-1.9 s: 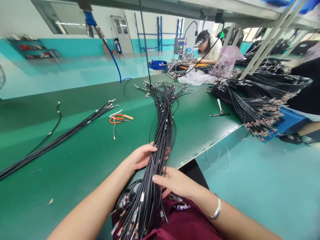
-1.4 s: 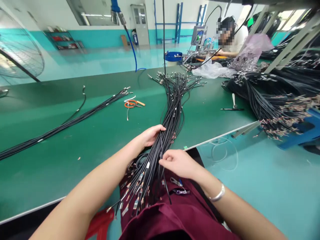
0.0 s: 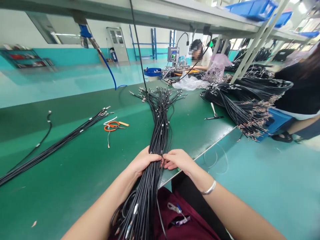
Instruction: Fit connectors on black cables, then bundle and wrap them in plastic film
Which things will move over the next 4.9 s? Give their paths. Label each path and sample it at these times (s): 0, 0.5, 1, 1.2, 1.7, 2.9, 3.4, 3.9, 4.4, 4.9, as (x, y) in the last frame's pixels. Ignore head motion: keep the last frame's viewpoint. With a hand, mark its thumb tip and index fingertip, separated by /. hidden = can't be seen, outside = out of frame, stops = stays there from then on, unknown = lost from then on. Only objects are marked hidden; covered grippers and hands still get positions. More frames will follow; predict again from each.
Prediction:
bundle of black cables: (155, 157) (154, 157) (153, 157) (152, 157) (151, 157) (150, 156) (147, 155) (150, 155) (154, 158) (154, 157)
left hand: (162, 158)/(160, 153) (160, 157)/(159, 152) (158, 156)/(158, 154) (158, 157)/(157, 153) (159, 156)/(158, 154) (157, 156)/(155, 153) (155, 154)/(153, 153) (156, 154)/(155, 152) (163, 157)/(160, 153) (161, 157)/(160, 156)
right hand: (163, 156)/(164, 161) (164, 151)/(164, 156) (173, 151)/(172, 153) (168, 151)/(166, 152) (163, 153)/(165, 157) (162, 155)/(164, 156) (177, 150)/(177, 152) (176, 151)/(175, 151) (167, 152)/(165, 156) (176, 158)/(175, 158)

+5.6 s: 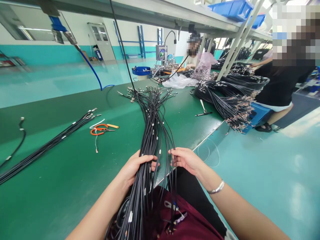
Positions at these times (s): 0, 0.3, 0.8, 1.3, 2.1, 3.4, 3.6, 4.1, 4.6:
right hand: (171, 152)/(169, 152) (170, 152)/(168, 154) (169, 152)/(170, 155) (164, 153)/(168, 148) (163, 151)/(162, 152) (155, 149)/(157, 154) (151, 149)/(153, 153) (160, 149)/(160, 150) (163, 149)/(161, 148)

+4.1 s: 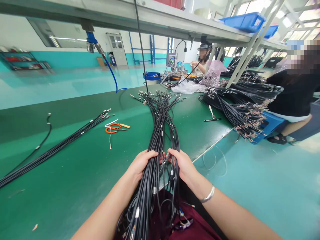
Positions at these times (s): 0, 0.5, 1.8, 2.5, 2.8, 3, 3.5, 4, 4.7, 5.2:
bundle of black cables: (154, 156) (154, 157) (144, 154) (153, 157) stops
left hand: (158, 154)/(161, 152) (160, 155)/(161, 155) (150, 152)/(149, 154) (159, 154)/(161, 154) (161, 155)/(161, 155) (161, 153)/(161, 155) (162, 156)/(162, 154) (159, 155)/(158, 155) stops
right hand: (170, 149)/(169, 151) (173, 150)/(170, 149) (220, 131)/(225, 133) (163, 154)/(161, 158) (162, 153)/(162, 158) (162, 153)/(162, 158) (161, 151)/(163, 157) (174, 154)/(173, 156) (162, 151)/(163, 157) (169, 154)/(166, 155)

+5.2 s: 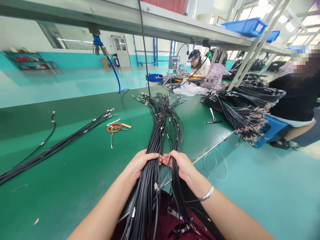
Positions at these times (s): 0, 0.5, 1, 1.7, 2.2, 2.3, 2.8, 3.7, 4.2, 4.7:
bundle of black cables: (154, 157) (155, 158) (154, 158) (155, 158) (157, 158) (157, 157) (154, 157) (153, 158) (159, 155) (159, 152)
right hand: (169, 154)/(166, 155) (160, 153)/(164, 157) (168, 153)/(167, 156) (164, 152)/(166, 156) (159, 152)/(161, 157) (159, 152)/(161, 157) (167, 153)/(165, 152) (168, 151)/(167, 151) (159, 154)/(158, 158) (169, 153)/(165, 155)

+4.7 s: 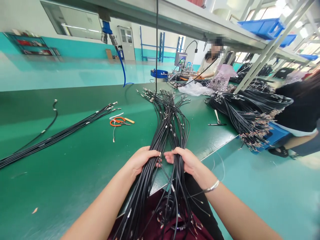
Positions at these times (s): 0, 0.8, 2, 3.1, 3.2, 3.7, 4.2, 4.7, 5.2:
bundle of black cables: (162, 150) (170, 151) (173, 153) (168, 152) (167, 152) (174, 151) (172, 152) (174, 152) (171, 154)
right hand: (172, 152)/(168, 154) (167, 152)/(167, 154) (169, 151)/(168, 151) (163, 150)/(163, 153) (163, 151)/(163, 154) (169, 152)/(167, 154) (165, 150)/(164, 153) (169, 154)/(167, 154) (165, 152)/(166, 153)

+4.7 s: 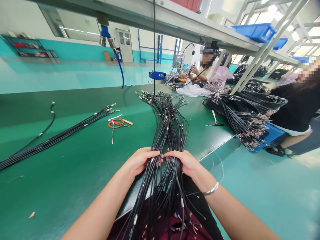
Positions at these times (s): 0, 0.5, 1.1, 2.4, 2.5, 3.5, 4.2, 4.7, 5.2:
left hand: (161, 154)/(162, 155) (164, 159)/(165, 155) (161, 156)/(160, 155) (161, 158)/(160, 154) (161, 156)/(161, 153) (161, 155)/(159, 152) (162, 156)/(158, 151) (164, 159)/(163, 151) (165, 160)/(164, 151)

